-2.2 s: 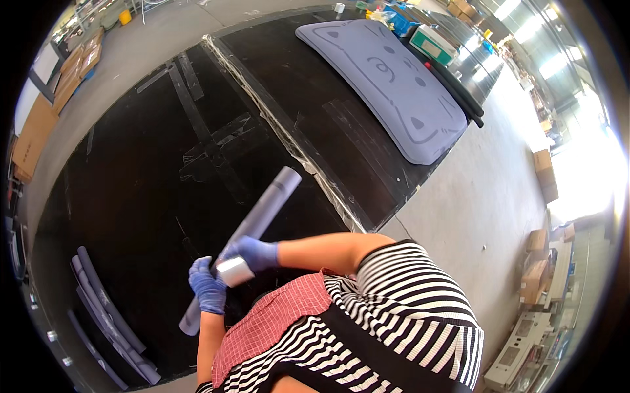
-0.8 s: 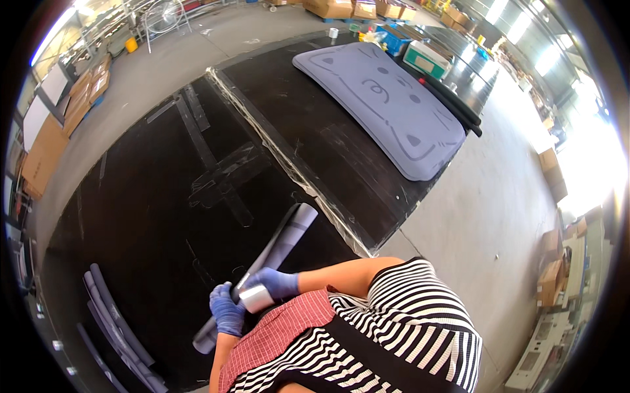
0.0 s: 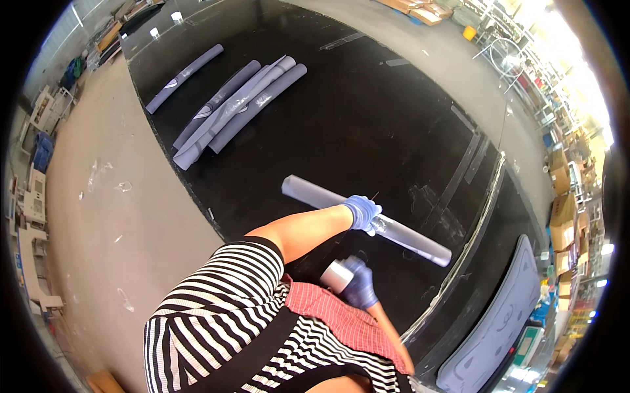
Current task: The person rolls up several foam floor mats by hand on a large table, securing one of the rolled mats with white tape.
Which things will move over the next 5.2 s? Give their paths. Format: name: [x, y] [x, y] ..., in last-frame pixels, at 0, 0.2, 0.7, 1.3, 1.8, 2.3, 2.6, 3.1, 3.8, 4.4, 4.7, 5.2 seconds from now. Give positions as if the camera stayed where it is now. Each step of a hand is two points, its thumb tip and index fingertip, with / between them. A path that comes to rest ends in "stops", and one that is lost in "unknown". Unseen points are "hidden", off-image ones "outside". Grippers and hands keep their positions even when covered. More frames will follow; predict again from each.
rolled lavender foam mat: [372, 222] [351, 170] [272, 106] [261, 121] stops
white tape roll: [337, 276] [378, 291] [427, 352] stops
lavender cat-print foam mat: [500, 319] [500, 319] [500, 319] [500, 319] [500, 319] [491, 331] [485, 316] [533, 270] [365, 175] [367, 201] [365, 204] [390, 193]
left hand: [371, 233]/[372, 213] [357, 189]/[353, 171] [249, 128]/[259, 114] [251, 191]/[254, 167] [267, 207]/[271, 184] [269, 208]/[272, 187] [262, 210]/[265, 188] [326, 203]/[324, 190] [279, 182]/[293, 186] [325, 260]/[339, 234] [306, 276]/[340, 246] [337, 259]/[350, 247]
right hand: [356, 261]/[349, 256] [377, 291]/[379, 287] [423, 346]/[415, 348] [447, 376]/[443, 379] [450, 379]/[446, 381] [445, 380]/[442, 380] [453, 372]/[448, 373] [527, 277]/[528, 270] [363, 272]/[359, 265] [364, 257]/[366, 244] [336, 288]/[357, 257] [360, 284]/[372, 263]

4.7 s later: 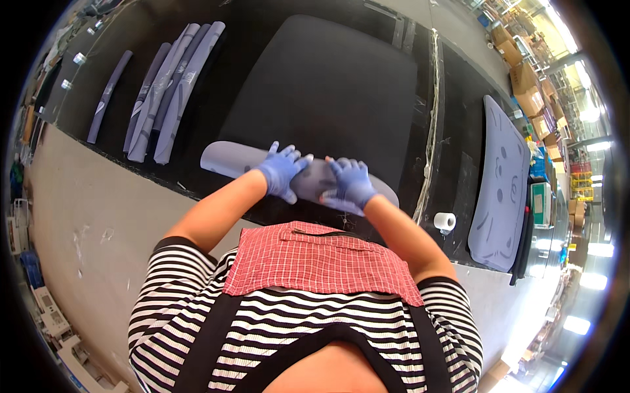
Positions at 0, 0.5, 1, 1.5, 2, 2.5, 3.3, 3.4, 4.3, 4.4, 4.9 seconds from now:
lavender cat-print foam mat: [315, 113] [337, 96] [332, 93] [333, 95] [340, 95] [338, 89] [330, 105] [329, 103] [329, 107] [328, 105] [330, 97]
left hand: [292, 199]/[309, 156] [314, 171]/[320, 155] [314, 154]/[311, 150] [316, 179]/[317, 168] [315, 175]/[314, 171] [317, 168]/[307, 164] [298, 164]/[289, 161] [292, 163]/[284, 159] [258, 158]/[256, 152] [255, 160]/[254, 157] [255, 150]/[255, 144]
right hand: [326, 196]/[329, 159] [347, 184]/[348, 159] [338, 168]/[341, 164] [325, 180]/[327, 170] [324, 176]/[328, 177] [337, 174]/[344, 175] [364, 180]/[370, 185] [368, 179]/[373, 183] [375, 178]/[386, 174] [370, 180]/[379, 176] [372, 171]/[375, 168]

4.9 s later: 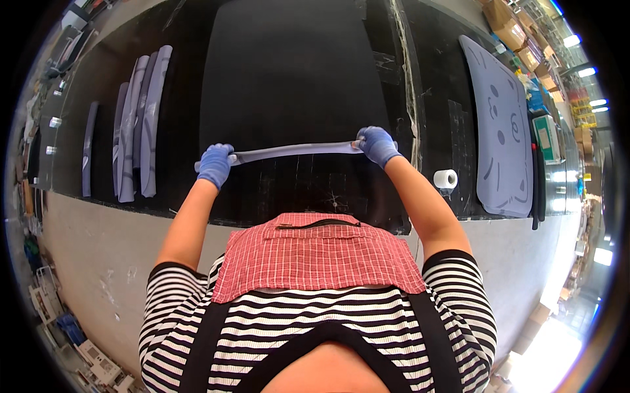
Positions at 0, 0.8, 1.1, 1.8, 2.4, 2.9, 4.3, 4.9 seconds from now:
lavender cat-print foam mat: [291, 84] [294, 78] [298, 74] [290, 62] [283, 53] [289, 111] [293, 121] [292, 125]
left hand: [232, 157]/[231, 151] [239, 154]/[236, 146] [236, 146]/[233, 140] [272, 123]/[265, 100] [286, 87]/[279, 67] [291, 170]/[287, 151] [298, 143]/[292, 126] [293, 139]/[285, 112]
right hand: [355, 146]/[359, 142] [350, 139]/[351, 134] [345, 134]/[347, 123] [313, 97]/[321, 80] [313, 64]/[325, 52] [324, 167]/[320, 144] [322, 134]/[324, 114] [321, 113]/[326, 103]

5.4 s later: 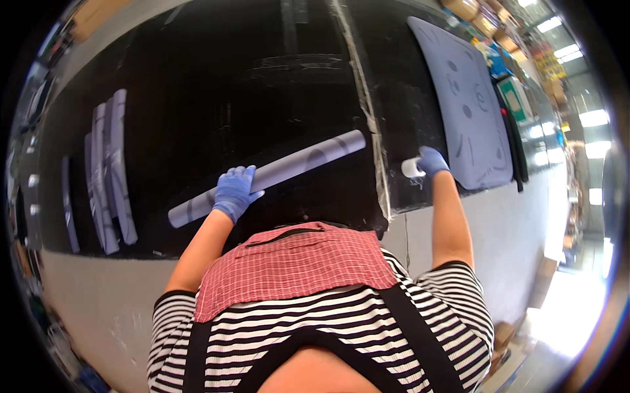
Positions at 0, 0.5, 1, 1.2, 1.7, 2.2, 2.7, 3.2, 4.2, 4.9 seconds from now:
white tape roll: [412, 168] [326, 136] [267, 147] [279, 162] [255, 150] [242, 113] [283, 199] [244, 150] [283, 204] [243, 123]
lavender cat-print foam mat: [268, 175] [261, 178] [260, 182] [260, 182] [258, 175] [246, 129] [276, 172] [252, 128] [266, 180] [240, 126]
left hand: [261, 192]/[252, 167] [265, 193]/[252, 167] [258, 157]/[256, 159] [251, 167]/[253, 163] [273, 202]/[249, 171] [257, 154]/[232, 124] [263, 201]/[253, 179] [247, 152]/[232, 126] [263, 201]/[253, 180] [253, 136]/[242, 115]
right hand: [418, 159]/[420, 151] [324, 139]/[320, 132] [267, 146]/[267, 136] [287, 145]/[278, 138] [254, 158]/[254, 141] [243, 117]/[239, 108] [275, 191]/[267, 188] [243, 152]/[236, 136] [281, 199]/[273, 199] [252, 119]/[246, 117]

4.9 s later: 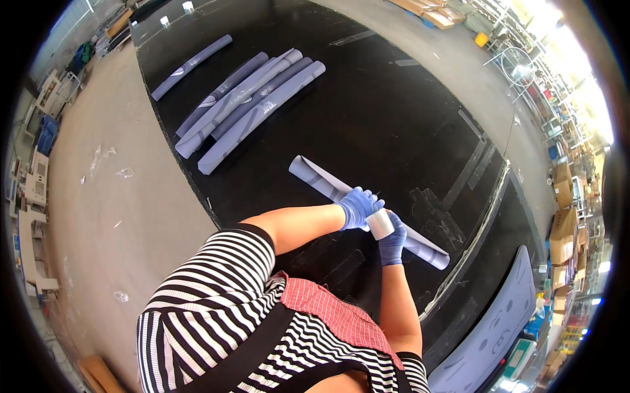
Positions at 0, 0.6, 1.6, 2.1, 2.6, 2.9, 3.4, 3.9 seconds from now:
white tape roll: [380, 224] [395, 313] [420, 359] [420, 354] stops
lavender cat-print foam mat: [369, 212] [322, 123] [262, 93] [253, 95] stops
bunch of lavender cat-print mats: [495, 331] [495, 331] [495, 331] [485, 336] [490, 342] [482, 325] [483, 338] [485, 337]
left hand: [367, 226]/[378, 205] [313, 135]/[312, 115] [239, 104]/[232, 87] [215, 122]/[216, 97] [237, 151]/[236, 128] [241, 168]/[240, 143] [254, 183]/[255, 160] [270, 199]/[274, 179]
right hand: [382, 219]/[379, 212] [394, 315]/[395, 308] [423, 358]/[407, 359] [428, 370]/[425, 370] [457, 386]/[455, 386] [435, 374]/[432, 376] [438, 375]/[436, 374] [445, 376]/[441, 379]

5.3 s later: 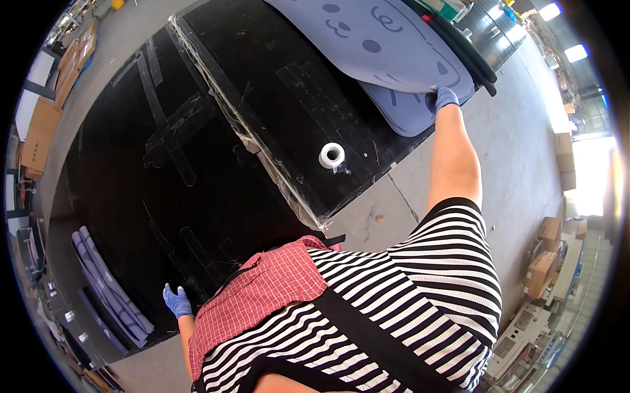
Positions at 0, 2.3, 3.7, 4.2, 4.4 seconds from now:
bunch of lavender cat-print mats: [372, 37] [126, 171] [157, 220] [140, 217] [140, 207]
left hand: [179, 287]/[165, 283] [110, 232]/[116, 225] [177, 266]/[162, 260] stops

